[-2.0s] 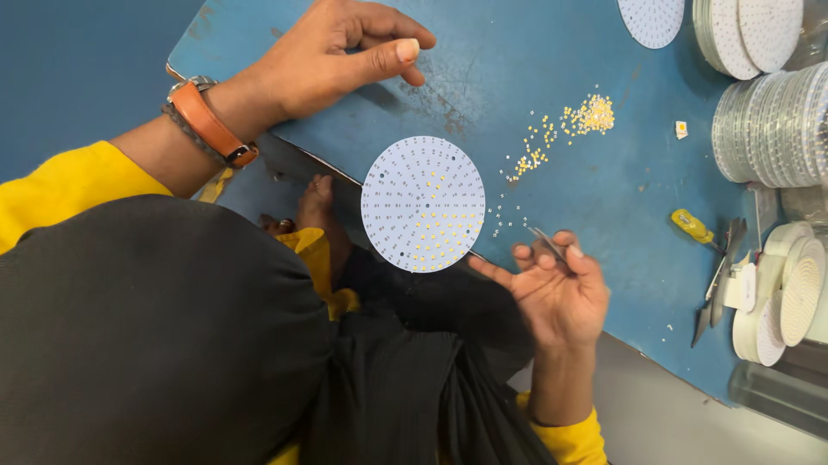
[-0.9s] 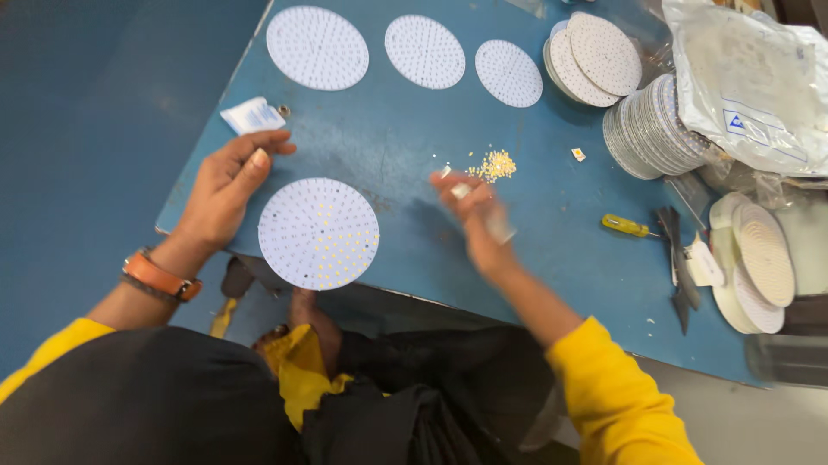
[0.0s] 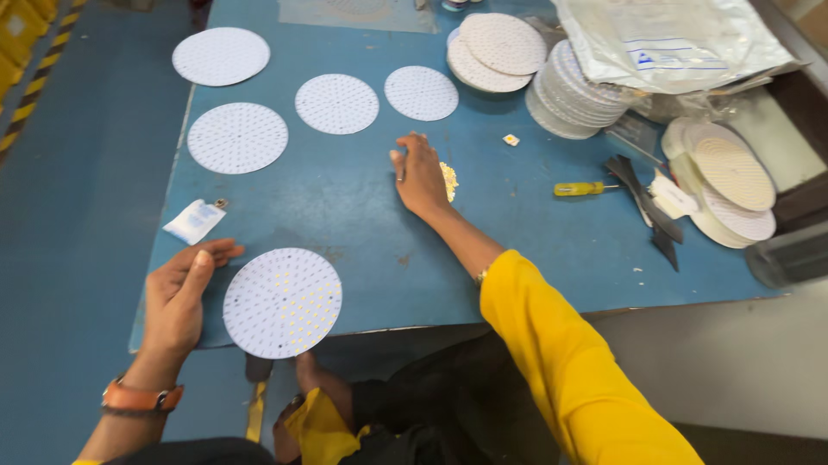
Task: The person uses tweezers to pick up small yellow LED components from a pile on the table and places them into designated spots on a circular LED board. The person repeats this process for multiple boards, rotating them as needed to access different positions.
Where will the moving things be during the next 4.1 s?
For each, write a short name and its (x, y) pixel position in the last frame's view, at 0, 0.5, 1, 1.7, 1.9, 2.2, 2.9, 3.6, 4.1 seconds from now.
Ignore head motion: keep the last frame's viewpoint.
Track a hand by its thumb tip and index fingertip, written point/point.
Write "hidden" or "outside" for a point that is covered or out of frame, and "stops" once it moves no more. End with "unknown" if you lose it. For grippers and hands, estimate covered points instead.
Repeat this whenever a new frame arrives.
round white LED board with yellow chips: (283, 302) (283, 302) (283, 302) (283, 302) (283, 302) (283, 302) (313, 271) (293, 327) (293, 327)
metal tweezers: (397, 229) (445, 229) (508, 136) (546, 164) (510, 187) (504, 189) (493, 159) (516, 193) (498, 235)
pile of tiny yellow LED chips: (448, 181) (463, 185) (433, 248) stops
left hand: (208, 252)/(230, 244) (220, 266)/(234, 254) (212, 262)/(229, 251) (96, 263)/(155, 245) (81, 301)/(164, 262) (36, 292)/(117, 255) (100, 246)/(194, 221) (271, 206)/(294, 201) (299, 268)/(323, 224)
right hand: (392, 150)/(403, 136) (427, 229)/(416, 209) (493, 117)/(478, 119) (518, 150)/(502, 154) (493, 171)/(480, 171) (489, 168)/(468, 168) (476, 135)/(457, 143) (488, 169)/(466, 179) (475, 218)/(469, 206)

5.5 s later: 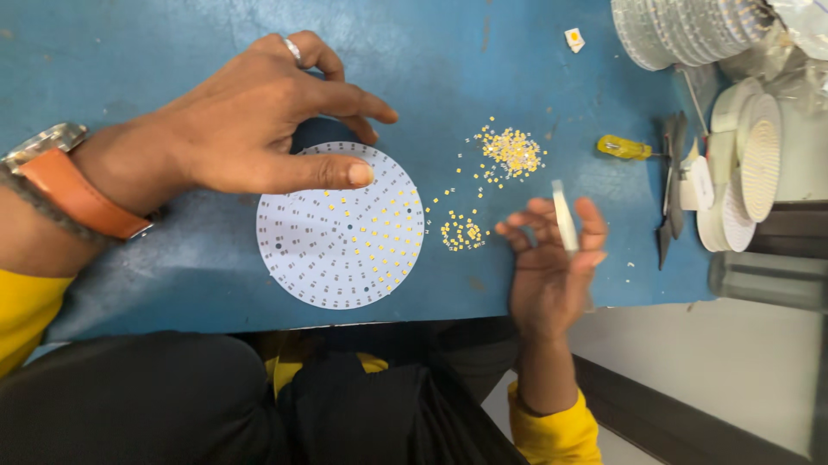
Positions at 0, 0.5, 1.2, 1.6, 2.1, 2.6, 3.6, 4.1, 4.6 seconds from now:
round white LED board with yellow chips: (340, 226) (340, 226) (340, 226) (340, 226) (340, 226) (329, 250) (317, 256) (324, 252) (324, 252)
metal tweezers: (567, 226) (491, 300) (478, 276) (480, 269) (475, 267) (491, 266) (475, 326) (448, 347) (489, 320)
left hand: (359, 184)/(382, 116) (360, 204)/(383, 137) (359, 205)/(378, 140) (358, 206)/(376, 138) (355, 188)/(370, 126) (352, 177)/(369, 127) (355, 203)/(388, 119) (352, 200)/(378, 125) (353, 200)/(379, 127)
right hand: (595, 260)/(571, 208) (467, 296)/(475, 280) (458, 261)/(465, 251) (459, 250)/(467, 238) (455, 251)/(463, 239) (474, 253)/(478, 240) (449, 318)/(461, 307) (425, 333)/(444, 330) (465, 302)/(475, 291)

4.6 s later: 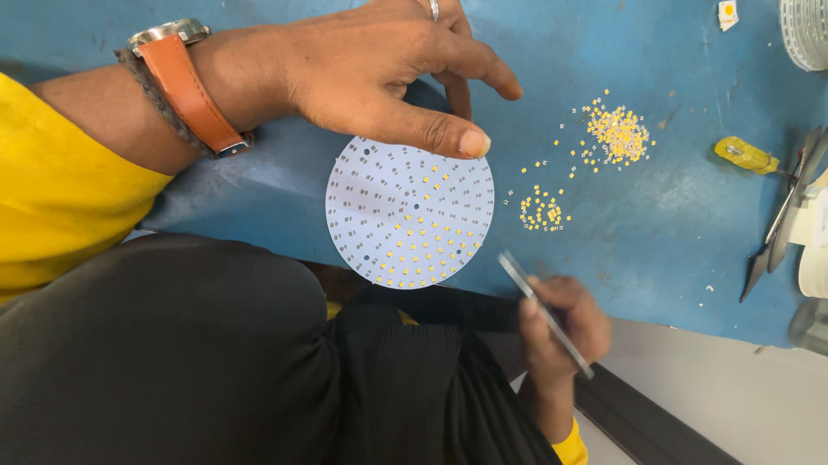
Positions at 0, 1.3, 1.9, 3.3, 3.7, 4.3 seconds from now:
round white LED board with yellow chips: (410, 205) (410, 205) (410, 205) (412, 225) stops
metal tweezers: (546, 315) (559, 248) (522, 312) (561, 266) (557, 270) (554, 267)
left hand: (471, 158)/(504, 86) (475, 170)/(506, 98) (474, 159)/(500, 84) (470, 165)/(509, 95) (466, 141)/(488, 89) (461, 141)/(482, 93)
right hand: (526, 291)/(537, 282) (538, 231)/(547, 221) (492, 292)/(513, 295) (542, 245)/(554, 234) (542, 248)/(552, 237) (538, 247)/(546, 238)

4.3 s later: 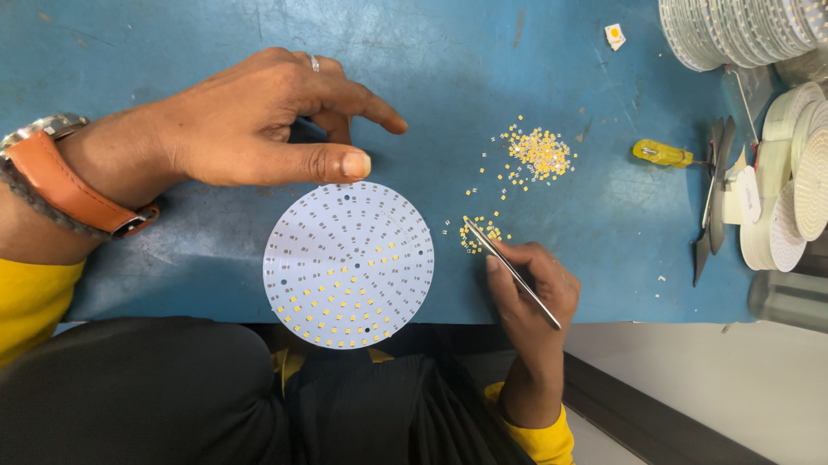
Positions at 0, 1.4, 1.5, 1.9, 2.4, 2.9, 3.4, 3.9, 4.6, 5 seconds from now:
metal tweezers: (512, 273) (515, 299) (522, 288) (507, 288) (497, 289) (502, 288) (502, 287) (426, 335) (510, 286) (510, 284)
left hand: (368, 178)/(394, 124) (359, 164)/(388, 119) (363, 167)/(391, 118) (364, 169)/(392, 120) (365, 171)/(389, 120) (362, 172)/(390, 120) (364, 171)/(390, 119) (361, 161)/(387, 119) (367, 170)/(393, 123) (367, 169)/(394, 127)
right hand: (493, 256)/(499, 245) (496, 280)/(504, 273) (501, 266)/(507, 258) (488, 265)/(497, 260) (477, 268)/(488, 257) (483, 267)/(492, 258) (481, 269)/(489, 258) (397, 314)/(414, 304) (490, 267)/(497, 257) (493, 264)/(501, 252)

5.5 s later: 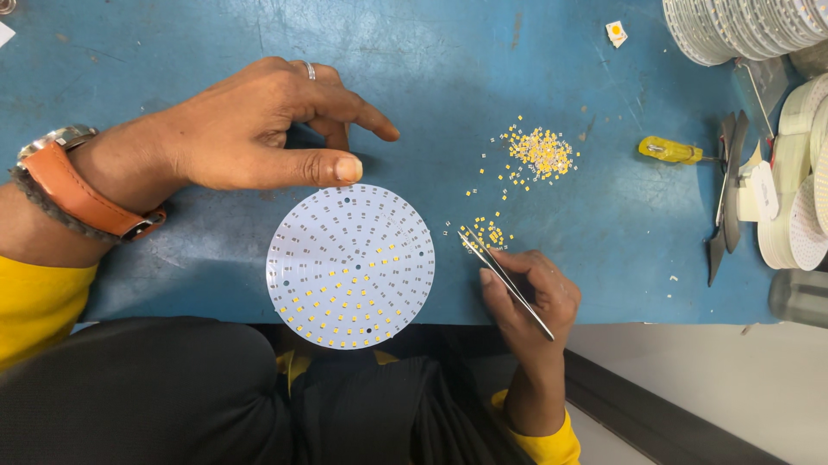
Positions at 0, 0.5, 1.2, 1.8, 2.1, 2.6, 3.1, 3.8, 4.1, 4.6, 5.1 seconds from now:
metal tweezers: (508, 285) (456, 298) (436, 331) (418, 334) (511, 293) (506, 294) (506, 290) (513, 290) (510, 288) (428, 343) (425, 340)
left hand: (358, 180)/(386, 132) (350, 175)/(379, 132) (354, 180)/(375, 132) (352, 177)/(375, 133) (346, 179)/(373, 131) (355, 173)/(383, 127) (355, 177)/(383, 128) (352, 180)/(381, 130) (350, 181)/(379, 130) (345, 175)/(369, 127) (339, 175)/(367, 131)
right hand: (488, 269)/(497, 254) (432, 303)/(430, 284) (405, 319)/(422, 307) (391, 317)/(407, 307) (488, 271)/(498, 264) (485, 274)/(498, 266) (487, 273)/(496, 261) (492, 270)/(501, 259) (490, 269)/(499, 262) (404, 324)/(420, 318) (403, 325)/(417, 310)

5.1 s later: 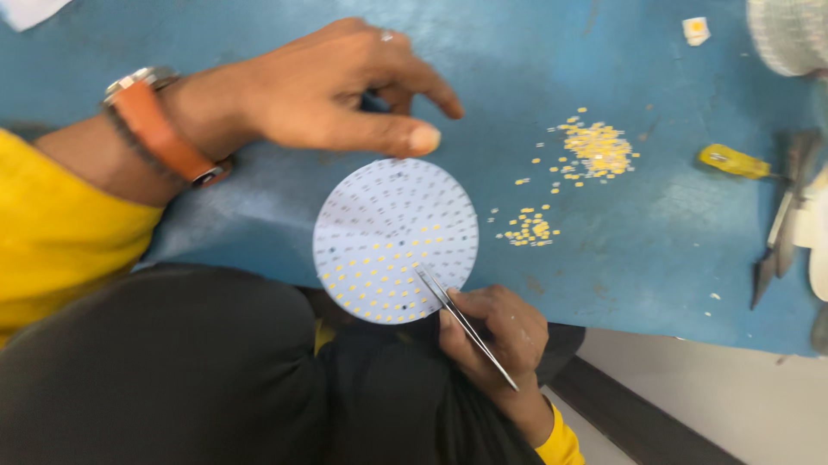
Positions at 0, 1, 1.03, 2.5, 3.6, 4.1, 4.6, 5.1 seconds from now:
metal tweezers: (467, 327) (547, 292) (547, 292) (577, 279) (575, 281) (564, 279) (567, 276) (513, 309)
right hand: (446, 310)/(463, 297) (532, 271)/(544, 261) (531, 271)/(543, 261) (556, 259)/(565, 250) (550, 260)/(562, 246) (544, 263)/(555, 249) (545, 261)/(555, 246) (482, 304)/(494, 289)

